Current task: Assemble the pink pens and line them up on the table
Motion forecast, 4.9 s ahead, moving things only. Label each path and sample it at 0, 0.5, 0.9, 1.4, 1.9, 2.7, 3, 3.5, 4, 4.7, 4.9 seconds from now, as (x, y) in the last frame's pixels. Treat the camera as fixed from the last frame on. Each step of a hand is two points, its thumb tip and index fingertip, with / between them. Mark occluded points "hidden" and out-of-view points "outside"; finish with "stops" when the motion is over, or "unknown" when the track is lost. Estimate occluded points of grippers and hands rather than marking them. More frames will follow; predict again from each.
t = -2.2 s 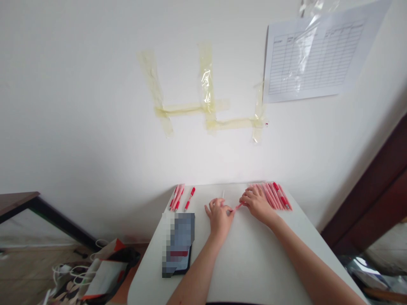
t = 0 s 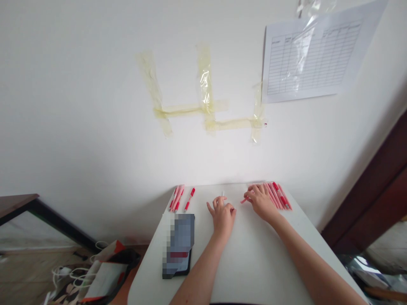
pink lower pen barrel: hidden hidden hidden hidden hidden (222, 203) (225, 202) (231, 205) (229, 204) (217, 198) (218, 198)
white ink refill: (223, 194) (223, 194) (223, 194) (223, 194) (223, 194) (224, 196) (230, 196) (236, 204) (236, 202) (232, 203) (229, 212)
left hand: (234, 212)/(234, 212) (234, 212)/(234, 211) (232, 211)/(231, 207) (230, 210)/(230, 211) (232, 211)/(231, 210) (222, 204)/(221, 210) (223, 205)/(224, 207) (231, 207)/(230, 208) (227, 206)/(227, 205) (214, 203)/(215, 202) (214, 203)/(215, 202)
right hand: (250, 197)/(245, 199) (248, 202)/(242, 206) (248, 202)/(241, 204) (248, 203)/(240, 204) (248, 203)/(239, 203) (250, 202)/(240, 200) (246, 199)/(240, 195) (240, 202)/(237, 201) (243, 201)/(238, 201) (244, 196)/(239, 197) (237, 201)/(232, 202)

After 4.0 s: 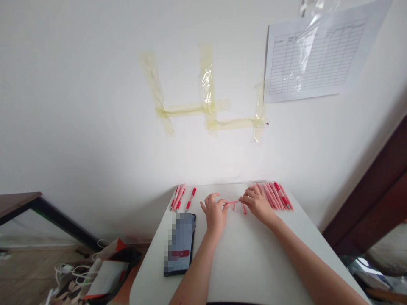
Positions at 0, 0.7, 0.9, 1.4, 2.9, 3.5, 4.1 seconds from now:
pink lower pen barrel: (230, 203) (218, 198) (218, 198) (219, 199) (218, 198) (228, 203) (228, 202)
white ink refill: (237, 202) (232, 203) (229, 212) (228, 216) (230, 205) stops
left hand: (227, 206)/(228, 205) (214, 203)/(215, 201) (215, 202)/(216, 201) (216, 202)/(217, 202) (214, 202)/(215, 201) (223, 204)/(226, 203) (223, 203)/(226, 202)
right hand: (243, 200)/(239, 201) (244, 196)/(239, 196) (238, 201)/(232, 202) (230, 207)/(226, 208) (229, 208)/(227, 207) (236, 204)/(232, 200) (236, 202)/(233, 201)

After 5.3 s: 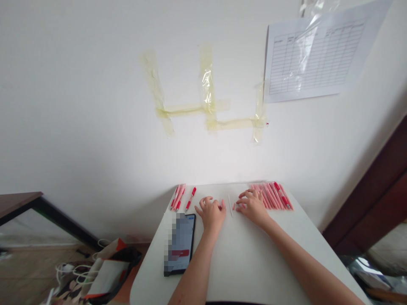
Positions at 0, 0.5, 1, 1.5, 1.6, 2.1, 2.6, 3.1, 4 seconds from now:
white ink refill: (230, 206) (230, 206) (230, 206) (230, 206) (230, 206) (230, 206) (229, 202) (229, 201) (231, 197)
left hand: (222, 202)/(221, 210) (223, 202)/(221, 210) (223, 202)/(221, 210) (224, 204)/(222, 205) (226, 207)/(225, 205) (232, 213)/(229, 214) (230, 211)/(229, 212) (227, 209)/(228, 209) (222, 203)/(224, 203)
right hand: (239, 206)/(237, 205) (238, 207)/(236, 206) (238, 208)/(236, 206) (238, 203)/(235, 200) (238, 203)/(235, 201) (239, 206)/(236, 205) (240, 206)/(237, 207) (240, 204)/(236, 207) (245, 195)/(240, 188)

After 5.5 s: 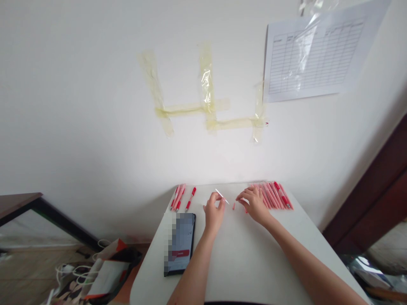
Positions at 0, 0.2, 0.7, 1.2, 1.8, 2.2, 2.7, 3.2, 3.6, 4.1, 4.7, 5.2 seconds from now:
pink lower pen barrel: (224, 205) (224, 205) (224, 205) (224, 205) (224, 205) (224, 205) (231, 202) (232, 202) (232, 201) (231, 201) (228, 202) (221, 203)
white ink refill: (222, 196) (223, 197) (224, 198) (226, 199) (228, 197) (240, 189) (245, 188) (247, 188) (248, 191) (236, 197) (234, 196) (225, 196)
left hand: (223, 199)/(223, 199) (225, 198)/(223, 200) (225, 199)/(223, 200) (227, 201)/(226, 201) (227, 203)/(226, 200) (223, 203)/(222, 207) (228, 205)/(229, 205) (230, 206)/(231, 205) (230, 204)/(231, 203) (229, 204)/(230, 203) (226, 204)/(227, 202) (220, 203)/(220, 207)
right hand: (240, 199)/(237, 201) (238, 201)/(235, 203) (237, 203)/(235, 206) (236, 204)/(233, 204) (234, 206)/(233, 206) (240, 198)/(240, 199) (240, 196)/(243, 195) (239, 195)/(241, 194) (238, 197)/(238, 197) (244, 191)/(242, 181) (242, 195)/(247, 178) (241, 201)/(237, 199)

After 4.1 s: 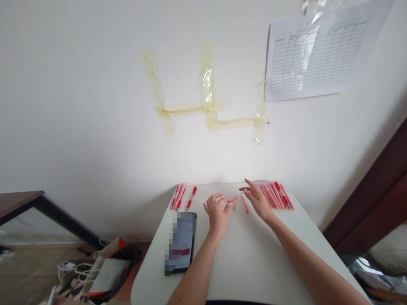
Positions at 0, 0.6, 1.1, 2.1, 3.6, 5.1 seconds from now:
pink lower pen barrel: (231, 201) (229, 201) (222, 203) stops
white ink refill: (237, 197) (234, 195) (226, 195) stops
left hand: (230, 203)/(231, 203) (227, 204)/(228, 202) (220, 203)/(220, 206) (229, 208)/(228, 204) (228, 205)/(229, 203) (231, 207)/(232, 205)
right hand: (244, 191)/(243, 181) (243, 195)/(247, 178) (242, 201)/(238, 199) (240, 206)/(235, 208) (239, 201)/(237, 201) (239, 202)/(235, 200)

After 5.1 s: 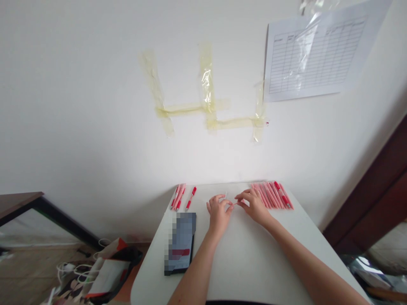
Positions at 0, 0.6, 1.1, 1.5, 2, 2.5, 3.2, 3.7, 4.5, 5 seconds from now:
pink upper pen barrel with red end: hidden (246, 207) (242, 206) (240, 201) (238, 201) (236, 202) (240, 196) (244, 190) (242, 193) (243, 194)
left hand: (231, 207)/(232, 205) (230, 206)/(231, 205) (228, 205)/(229, 204) (227, 205)/(228, 203) (228, 205)/(230, 204) (230, 204)/(230, 203) (226, 207)/(225, 204) (224, 205)/(223, 204) (220, 204)/(220, 203) (220, 204)/(221, 202)
right hand: (239, 202)/(235, 200) (250, 199)/(241, 201) (247, 202)/(242, 204) (247, 199)/(243, 199) (245, 200)/(241, 200) (243, 202)/(239, 202) (242, 198)/(240, 198) (245, 194)/(243, 191) (245, 196)/(242, 194) (248, 196)/(244, 194)

